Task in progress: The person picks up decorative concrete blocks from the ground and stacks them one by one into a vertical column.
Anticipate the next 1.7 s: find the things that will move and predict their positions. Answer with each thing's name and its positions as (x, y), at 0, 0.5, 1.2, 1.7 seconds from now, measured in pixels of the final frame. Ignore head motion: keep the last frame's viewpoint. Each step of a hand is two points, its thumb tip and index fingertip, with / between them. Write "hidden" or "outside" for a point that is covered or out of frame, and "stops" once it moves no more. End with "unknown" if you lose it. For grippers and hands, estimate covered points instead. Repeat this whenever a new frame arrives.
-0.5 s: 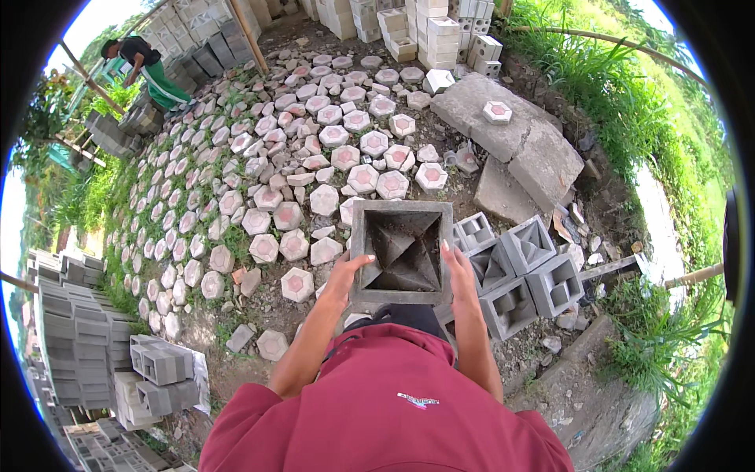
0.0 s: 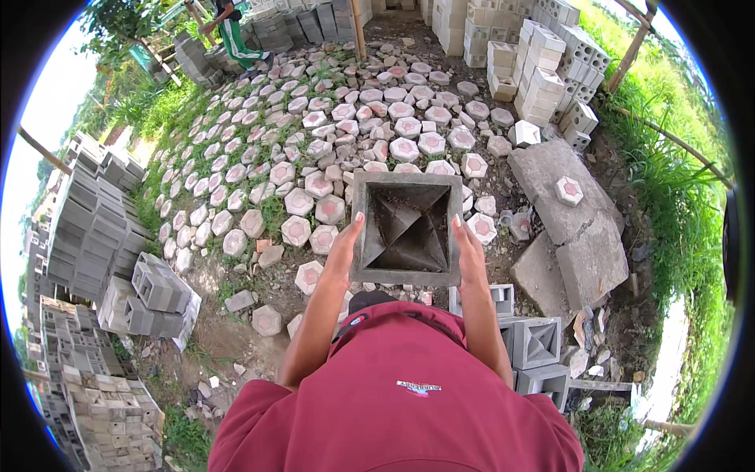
square gray decorative concrete block: (407, 228) (382, 161) (352, 79) (363, 42)
left hand: (359, 216)/(371, 221) (340, 157)/(350, 175) (332, 77)/(332, 91) (348, 48)/(347, 52)
right hand: (456, 221)/(457, 217) (415, 139)/(422, 148) (373, 74)/(376, 74) (380, 36)/(381, 37)

